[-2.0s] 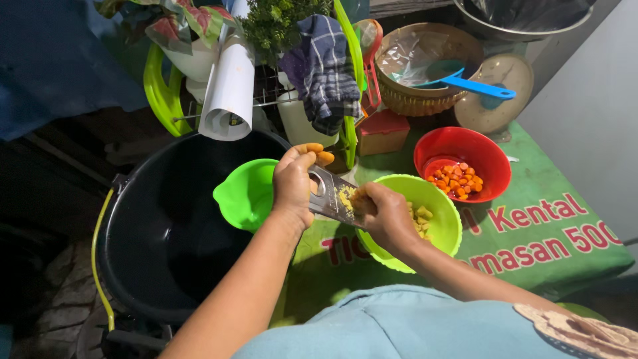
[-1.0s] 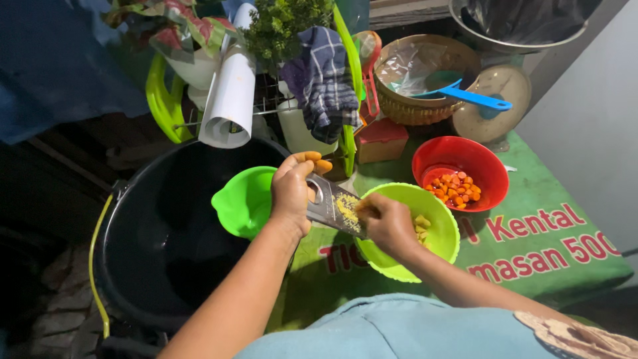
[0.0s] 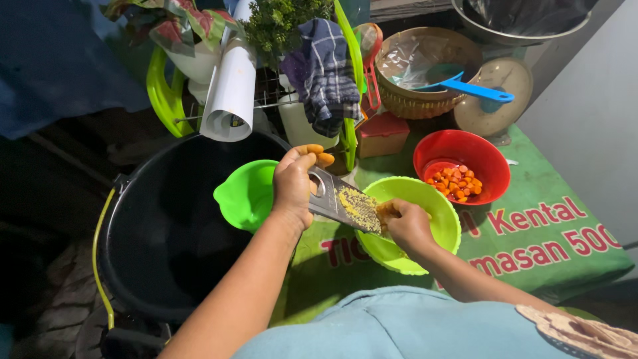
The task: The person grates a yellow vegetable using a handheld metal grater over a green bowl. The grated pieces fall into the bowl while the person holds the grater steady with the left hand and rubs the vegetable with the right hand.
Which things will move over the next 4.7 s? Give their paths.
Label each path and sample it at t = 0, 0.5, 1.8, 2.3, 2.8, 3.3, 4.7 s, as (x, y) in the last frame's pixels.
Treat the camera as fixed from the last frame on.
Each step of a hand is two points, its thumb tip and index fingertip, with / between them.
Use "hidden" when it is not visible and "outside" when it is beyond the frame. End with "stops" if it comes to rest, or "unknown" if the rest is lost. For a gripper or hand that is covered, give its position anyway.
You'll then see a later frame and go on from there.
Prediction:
right hand: (384, 217)/(379, 211) (380, 215)/(377, 211) (380, 211)/(376, 210) (378, 215)/(377, 213) (379, 219)/(378, 216) (371, 215)/(370, 214) (376, 221)/(375, 217)

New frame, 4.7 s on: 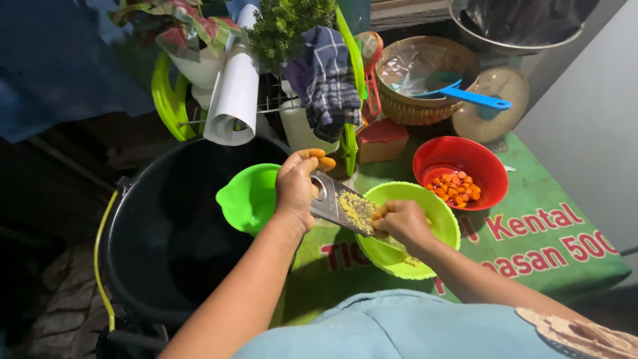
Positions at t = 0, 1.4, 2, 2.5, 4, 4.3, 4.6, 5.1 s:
flat metal grater: (352, 210) (340, 204) (345, 205) (350, 207) (356, 226) (346, 221) (342, 219) (347, 213)
small yellow ginger piece: hidden hidden hidden hidden hidden hidden (385, 206) (372, 216)
left hand: (314, 160)/(321, 154) (314, 158)/(320, 152) (314, 158)/(321, 153) (315, 158)/(322, 153) (307, 170)/(313, 165) (291, 167)/(298, 162) (288, 165)/(296, 160) (304, 161)/(312, 156)
right hand: (375, 223)/(374, 219) (375, 224)/(360, 203) (388, 232)/(367, 196) (390, 228)/(377, 197) (433, 240)/(425, 231) (415, 237)/(409, 229) (378, 213)/(382, 213) (372, 221)/(371, 217)

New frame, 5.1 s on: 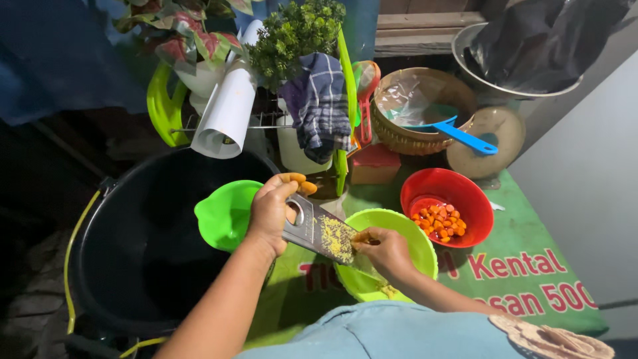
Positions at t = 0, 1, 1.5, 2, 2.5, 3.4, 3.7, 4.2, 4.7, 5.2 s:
small yellow ginger piece: (356, 239) (343, 224) (342, 226) (335, 226) (340, 225) (362, 233) (330, 224) (330, 223) (363, 237) (341, 230)
right hand: (356, 245)/(355, 241) (343, 230)/(344, 228) (344, 233)/(345, 230) (339, 235)/(339, 231) (341, 232)/(341, 230) (357, 236)/(359, 235) (335, 231)/(335, 230) (335, 231)/(335, 229) (362, 239)/(359, 237) (339, 237)/(341, 236)

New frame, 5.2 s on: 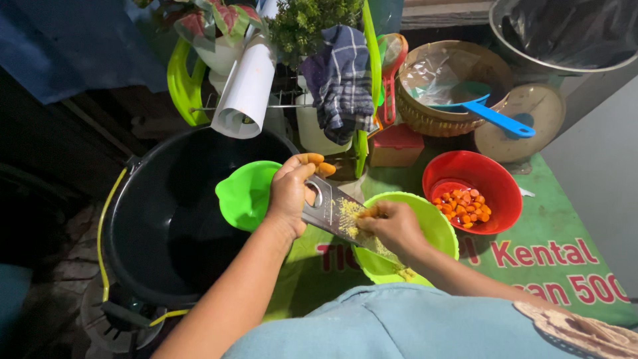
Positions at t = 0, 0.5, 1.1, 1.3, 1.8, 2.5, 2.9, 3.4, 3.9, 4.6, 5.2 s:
small yellow ginger piece: (362, 215) (355, 212) (355, 211) (388, 226) (380, 219) (383, 218) (375, 215) (360, 208) (353, 209) (375, 215) (385, 225)
right hand: (360, 222)/(361, 221) (361, 223)/(361, 219) (360, 220)/(361, 217) (384, 229)/(386, 227) (376, 224)/(379, 221) (378, 223)/(381, 220) (371, 222)/(375, 220) (359, 216)/(362, 214) (356, 218)/(358, 215) (370, 221)/(373, 219) (379, 227)/(381, 225)

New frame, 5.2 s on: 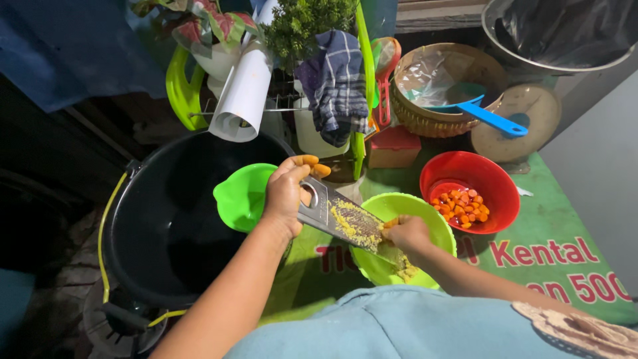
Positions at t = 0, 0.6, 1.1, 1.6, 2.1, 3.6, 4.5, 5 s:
flat metal grater: (349, 222) (348, 221) (349, 221) (349, 221) (343, 219) (350, 221) (338, 214) (351, 223)
small yellow ginger piece: (386, 226) (385, 225) (385, 226) (378, 221) (361, 211) (380, 235) (348, 217) (377, 227)
right hand: (380, 229)/(382, 227) (378, 227)/(379, 225) (380, 228)/(380, 226) (376, 226)/(378, 224) (361, 218)/(363, 214) (376, 239)/(378, 235) (353, 224)/(352, 222) (377, 225)/(376, 230)

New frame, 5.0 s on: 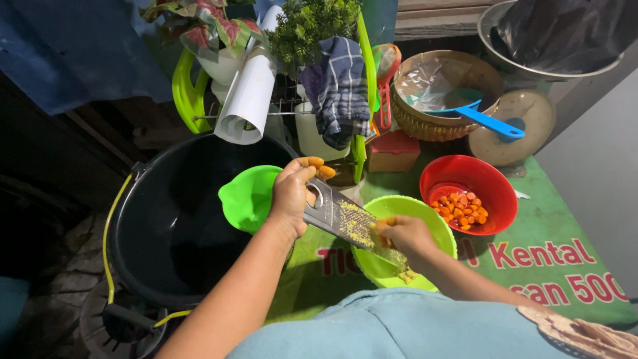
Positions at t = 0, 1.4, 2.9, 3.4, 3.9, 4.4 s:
flat metal grater: (352, 222) (342, 219) (335, 223) (332, 222) (333, 221) (345, 225)
small yellow ginger piece: (377, 227) (356, 211) (349, 214) (343, 214) (344, 214) (372, 223)
left hand: (313, 168)/(320, 162) (309, 169)/(316, 163) (296, 178)/(303, 173) (294, 179)/(301, 174) (295, 177)/(301, 172) (300, 179)/(303, 173)
right hand: (377, 226)/(376, 230) (358, 216)/(360, 213) (351, 220)/(351, 218) (343, 220)/(345, 220) (348, 221)/(349, 218) (370, 226)/(371, 225)

